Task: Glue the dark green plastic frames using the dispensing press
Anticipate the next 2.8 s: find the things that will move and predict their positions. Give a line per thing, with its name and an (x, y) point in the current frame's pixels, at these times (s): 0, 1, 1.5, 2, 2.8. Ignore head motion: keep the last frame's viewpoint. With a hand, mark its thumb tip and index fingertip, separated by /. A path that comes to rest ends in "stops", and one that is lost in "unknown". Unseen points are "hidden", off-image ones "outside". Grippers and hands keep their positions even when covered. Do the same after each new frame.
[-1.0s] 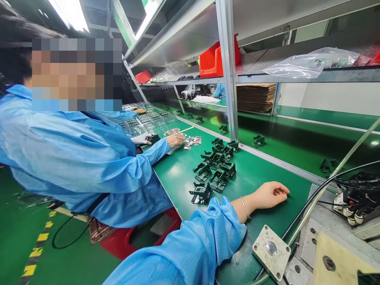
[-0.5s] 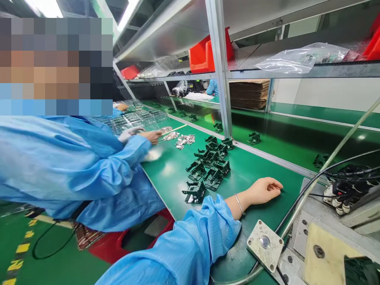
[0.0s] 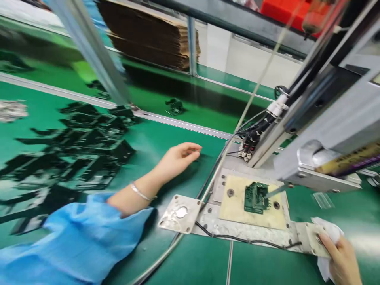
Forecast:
dark green plastic frame: (256, 198) (210, 136) (210, 119) stops
dark green plastic frame: (175, 107) (175, 107) (179, 108) (201, 136) (252, 197)
left hand: (205, 154)/(202, 150) (219, 133)/(217, 127) (191, 105)/(178, 95) (213, 134)/(205, 125) (261, 218)/(249, 193)
right hand: (320, 232)/(316, 231) (314, 237)/(311, 236) unknown

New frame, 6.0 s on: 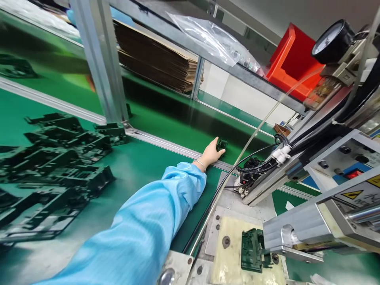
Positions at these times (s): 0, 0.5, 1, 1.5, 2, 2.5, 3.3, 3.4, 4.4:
white wiping cloth: hidden outside outside outside (350, 284) (306, 261) stops
left hand: (224, 147)/(221, 140) (214, 166)/(211, 167) (212, 179)/(206, 175) (212, 179)/(206, 176) (209, 177)/(204, 174) (207, 177)/(200, 171) (212, 179)/(200, 171) (211, 179)/(200, 171) (151, 240)/(148, 235)

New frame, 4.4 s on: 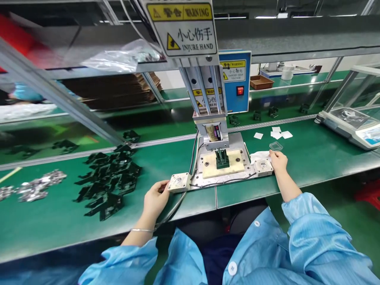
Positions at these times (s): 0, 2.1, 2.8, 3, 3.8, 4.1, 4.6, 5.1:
dark green plastic frame: (222, 159) hidden (177, 112) stops
white wiping cloth: (260, 156) hidden (233, 115) (253, 113) (229, 170) (219, 178) (218, 166) (219, 164)
metal cartridge latch bar: (217, 145) (217, 145) (216, 133) (217, 132) (200, 140) stops

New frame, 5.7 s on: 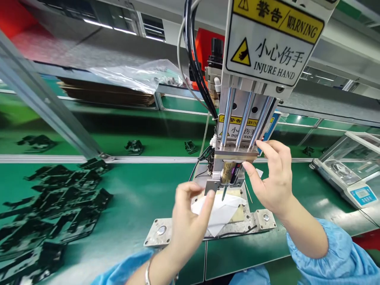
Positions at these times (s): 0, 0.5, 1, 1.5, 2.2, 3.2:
3M glue cartridge: (231, 173) (231, 173) (231, 171) (232, 175) (236, 180) outside
gray mixing nozzle: (224, 192) (222, 193) (223, 193) hidden hidden (219, 223)
press plunger plate with two rods: (236, 155) (237, 152) (251, 106) (241, 102) (239, 98) (249, 134)
left hand: (209, 188)/(202, 186) (228, 208)/(224, 192) (233, 181)/(232, 185) (229, 180)/(233, 187) (231, 199)/(233, 210) (166, 267)/(161, 251)
right hand: (250, 158)/(257, 142) (237, 150)/(242, 154) (247, 117)/(259, 100) (256, 123)/(248, 93) (239, 109)/(241, 93) outside

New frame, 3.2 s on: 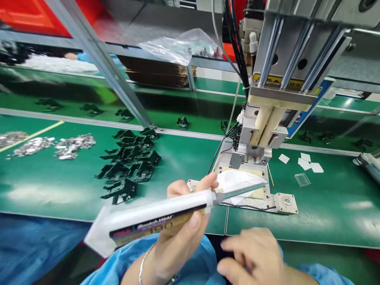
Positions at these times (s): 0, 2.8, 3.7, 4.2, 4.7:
3M glue cartridge: (153, 220) (198, 219) (204, 230) (207, 235) hidden
gray mixing nozzle: (240, 191) (231, 222) (238, 233) (238, 228) (257, 191)
left hand: (195, 213)/(191, 200) (185, 213)/(203, 215) unknown
right hand: (227, 259)/(227, 252) (241, 223)/(234, 213) (241, 235)/(240, 228) (244, 233)/(234, 222) (266, 196)/(256, 189)

